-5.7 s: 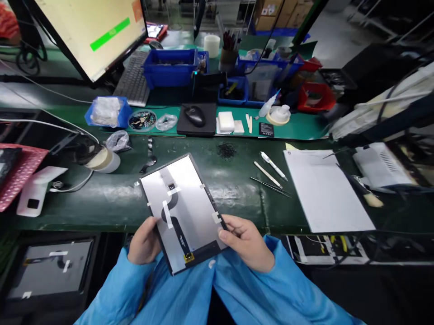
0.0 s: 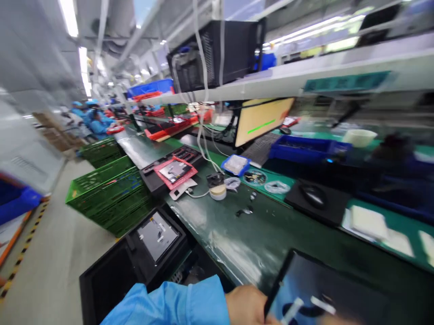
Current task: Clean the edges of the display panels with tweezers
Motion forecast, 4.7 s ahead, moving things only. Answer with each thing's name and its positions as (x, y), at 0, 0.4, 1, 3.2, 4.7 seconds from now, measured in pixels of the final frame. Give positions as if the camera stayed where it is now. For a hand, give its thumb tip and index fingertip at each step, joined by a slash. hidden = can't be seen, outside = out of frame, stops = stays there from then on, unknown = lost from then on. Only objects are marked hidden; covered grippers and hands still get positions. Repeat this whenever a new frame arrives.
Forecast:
silver-backed display panel with flex cable: hidden (290, 287) (289, 285) (303, 289) (289, 284)

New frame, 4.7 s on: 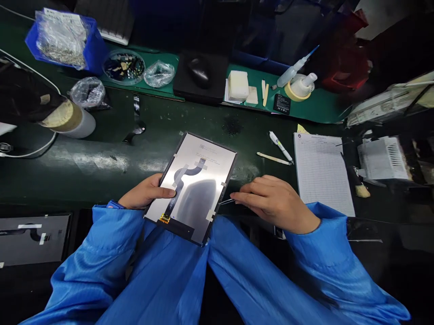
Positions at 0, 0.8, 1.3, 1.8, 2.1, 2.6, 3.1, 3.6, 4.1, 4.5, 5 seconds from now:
right hand: (239, 198)/(231, 196) (240, 206)/(228, 203) (246, 195)/(229, 196) (244, 196)/(227, 198) (243, 201)/(226, 201) (241, 204)/(229, 205) (238, 209)/(229, 205) (235, 208)/(228, 203) (233, 204)/(225, 200) (232, 205)/(223, 203) (233, 202)/(225, 198)

